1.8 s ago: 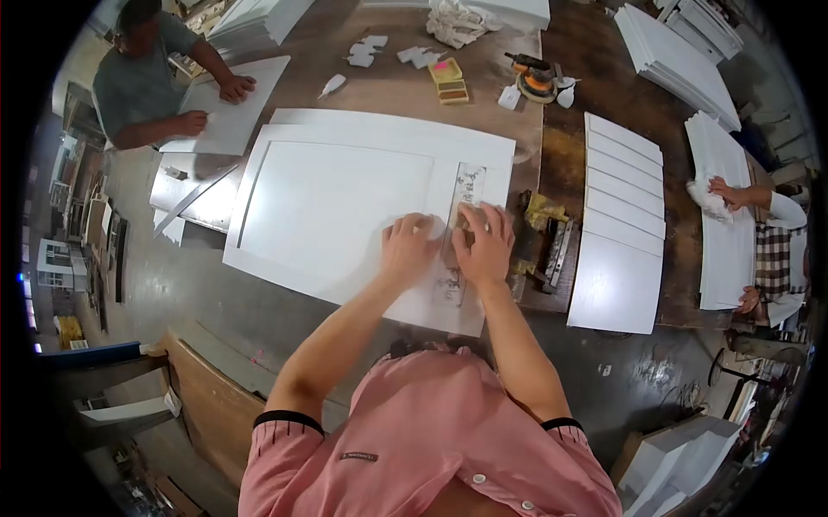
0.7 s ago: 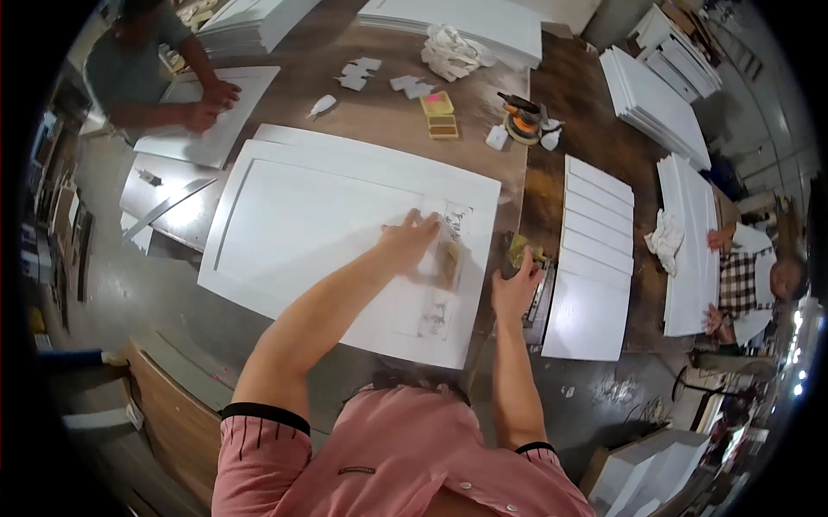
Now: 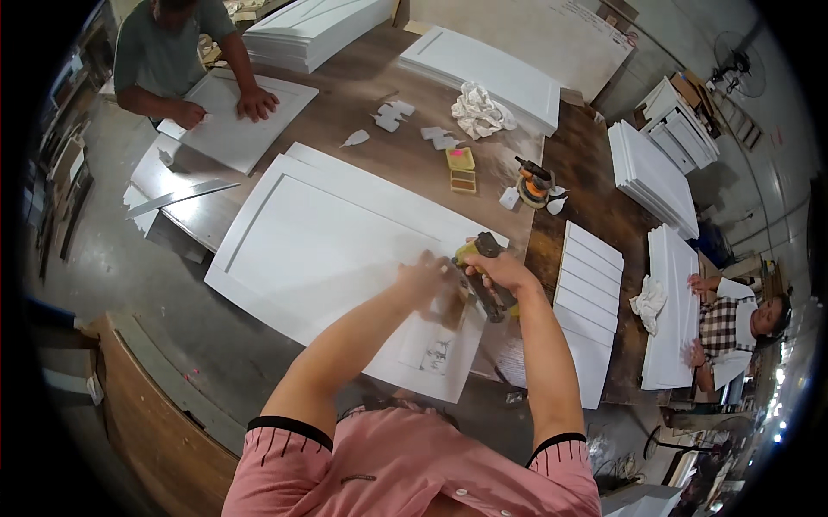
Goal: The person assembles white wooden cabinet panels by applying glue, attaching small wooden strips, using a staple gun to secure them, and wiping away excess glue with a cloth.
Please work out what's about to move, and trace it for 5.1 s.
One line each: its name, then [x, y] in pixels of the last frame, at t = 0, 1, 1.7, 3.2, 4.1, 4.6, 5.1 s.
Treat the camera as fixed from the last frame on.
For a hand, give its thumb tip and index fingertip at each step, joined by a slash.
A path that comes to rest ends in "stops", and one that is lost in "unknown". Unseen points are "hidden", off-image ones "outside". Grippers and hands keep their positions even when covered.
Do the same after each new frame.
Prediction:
white cabinet door panel: [352, 269] [352, 269] [352, 269] [352, 269] [392, 197] [347, 282] [290, 422]
yellow staple gun: [484, 269] [476, 357] [427, 362] hidden hidden hidden hidden
white spacer jig with wooden handle: [449, 310] [449, 310] [449, 310] [518, 334] [514, 345] stops
left hand: [427, 317]/[452, 275] [406, 359]/[409, 316] [404, 364]/[413, 319] [400, 376]/[410, 341] [352, 317]/[322, 287] [261, 335]/[274, 339] [302, 514]/[310, 512]
right hand: [470, 256]/[471, 266] [473, 366]/[477, 333] [429, 376]/[430, 336] [512, 342]/[530, 323] [514, 320]/[528, 299] [444, 373]/[438, 364] [394, 435]/[393, 430]

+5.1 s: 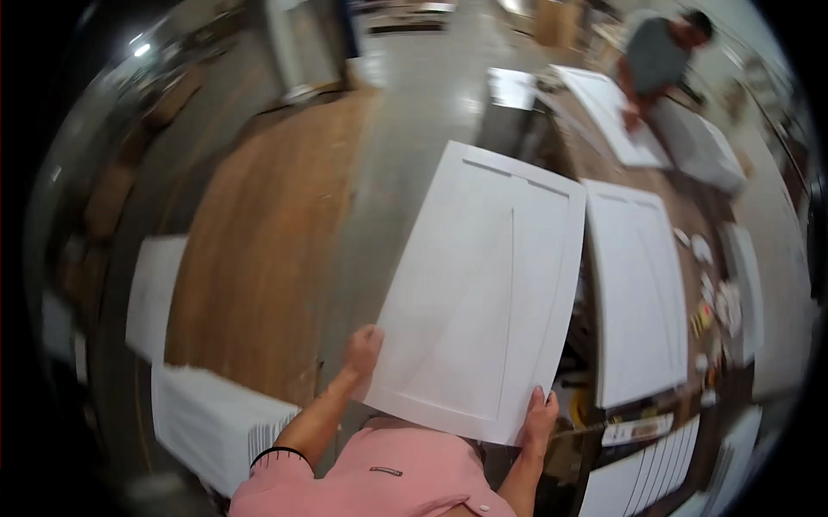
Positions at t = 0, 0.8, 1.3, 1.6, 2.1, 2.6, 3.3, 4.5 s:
white cabinet door panel: [481, 295] [209, 444] [194, 440] [195, 430] [203, 438] hidden hidden hidden
left hand: [378, 330]/[377, 337] [230, 503]/[242, 507] [215, 491]/[221, 488] [251, 491]/[240, 491] [259, 482]/[236, 477] [382, 379]/[382, 353] [594, 299]/[620, 289] [638, 173]/[626, 177]
right hand: [537, 388]/[533, 387] [243, 432]/[250, 431] [213, 423]/[222, 411] [261, 428]/[257, 409] [292, 444]/[296, 426] [485, 401]/[491, 391] [618, 398]/[624, 404] [647, 396]/[646, 403]

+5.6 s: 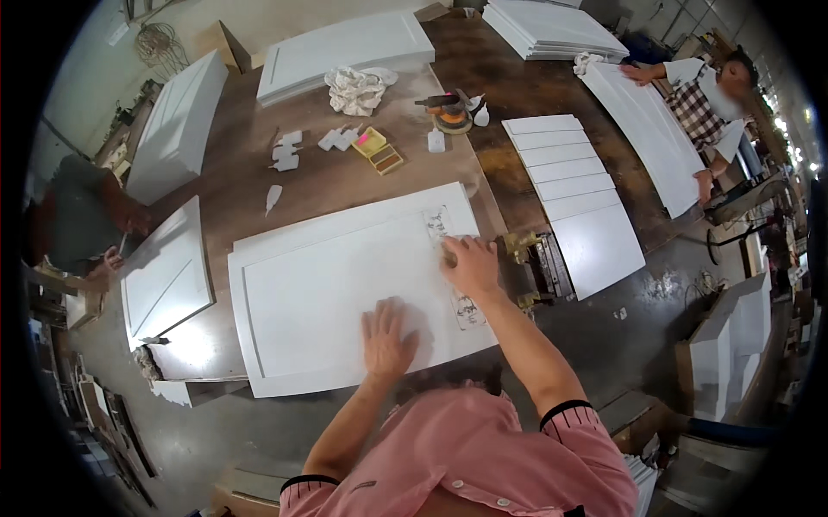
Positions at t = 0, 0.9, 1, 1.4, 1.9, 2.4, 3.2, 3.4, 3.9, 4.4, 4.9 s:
narrow white wooden strip: hidden [566, 218] [565, 218] [549, 238] [454, 276] [426, 296] [437, 280] stops
left hand: [415, 334]/[402, 307] [545, 258]/[548, 242] [535, 267]/[538, 251] [523, 278]/[524, 263] [473, 303]/[455, 280] [439, 300]/[414, 288] [443, 280]/[415, 270] [443, 281]/[416, 268] [449, 294]/[434, 271] [436, 282]/[424, 244] [438, 282]/[427, 235]
right hand: [445, 262]/[445, 239] [601, 234]/[612, 219] [597, 238]/[609, 214] [584, 272]/[578, 257] [496, 341]/[484, 315] [454, 274]/[453, 243] [456, 269]/[452, 249] [457, 268]/[453, 248] [454, 274]/[454, 251] [456, 266]/[455, 243] [456, 276]/[455, 251]

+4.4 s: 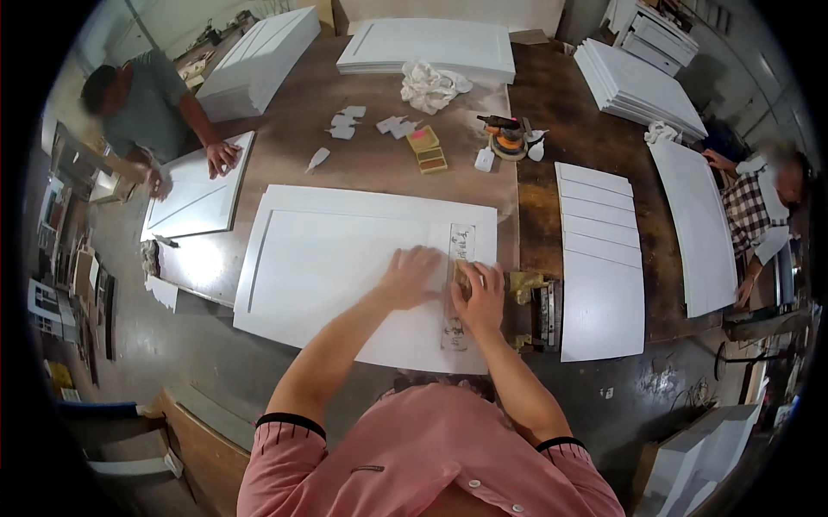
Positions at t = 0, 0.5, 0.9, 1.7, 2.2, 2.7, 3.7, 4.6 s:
yellow staple gun: [525, 301] [525, 301] [529, 296] [475, 246] [467, 242] [482, 326] [522, 316] [532, 298]
left hand: [434, 295]/[436, 256] [437, 295]/[443, 248] [434, 289]/[422, 242] [436, 293]/[428, 246] [437, 294]/[428, 246] [419, 339]/[421, 313] [416, 354]/[419, 325] [434, 362]/[429, 328]
right hand: [457, 286]/[464, 265] [455, 296]/[462, 272] [495, 314]/[512, 289] [457, 243]/[463, 239] [445, 240]/[448, 227] [476, 342]/[474, 307] [497, 318]/[509, 289] [455, 325]/[470, 303]

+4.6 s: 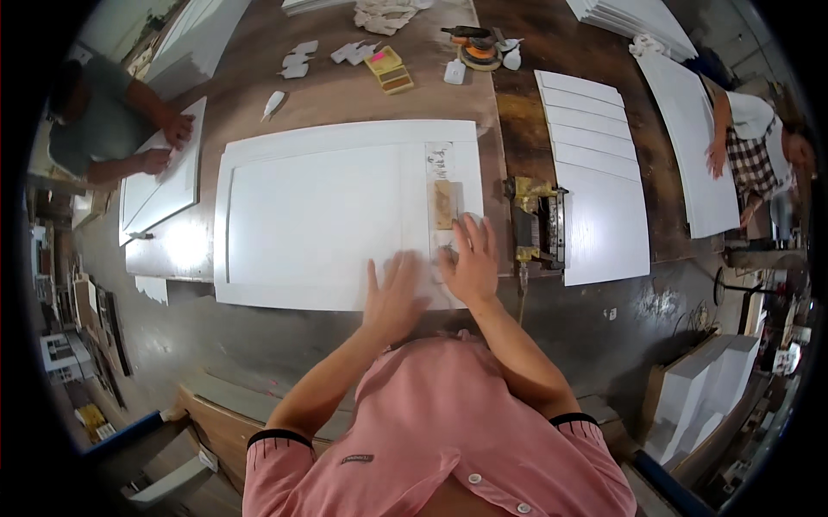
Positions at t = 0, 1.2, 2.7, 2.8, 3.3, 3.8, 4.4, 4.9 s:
crumpled white cloth: [388, 14] [388, 14] [388, 14] [388, 14] [388, 14] [388, 14] [382, 11] [480, 36]
left hand: [427, 297]/[416, 258] [408, 230]/[375, 196] [360, 225]/[360, 225] [361, 236]/[359, 233] [378, 239]/[370, 215] [363, 203]/[359, 179] [361, 217]/[357, 190] [365, 214]/[359, 184]
right hand: [444, 251]/[458, 225] [444, 253]/[457, 226] [444, 255]/[455, 226] [441, 261]/[449, 232] [393, 292]/[403, 255] [428, 200]/[430, 187] [386, 33]/[398, 28] [533, 22]/[525, 18]

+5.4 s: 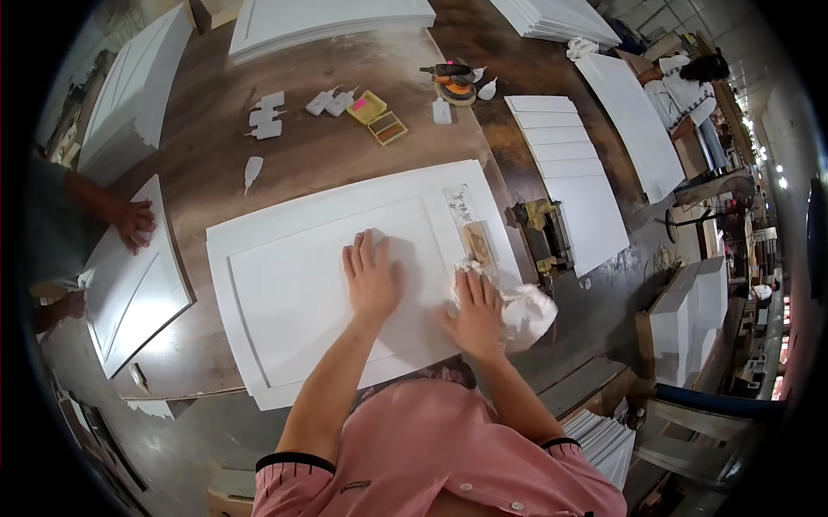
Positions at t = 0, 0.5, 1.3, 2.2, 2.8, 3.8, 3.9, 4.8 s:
crumpled white cloth: [515, 308] [517, 314] [508, 296] [511, 291] [517, 323] [488, 253] [483, 239] [480, 237]
right hand: [454, 296]/[462, 277] [460, 296]/[455, 283] [445, 273]/[441, 260] [455, 261]/[453, 252] [462, 306]/[457, 292] [439, 206]/[438, 203] [438, 190]/[437, 189] [441, 201]/[444, 191]

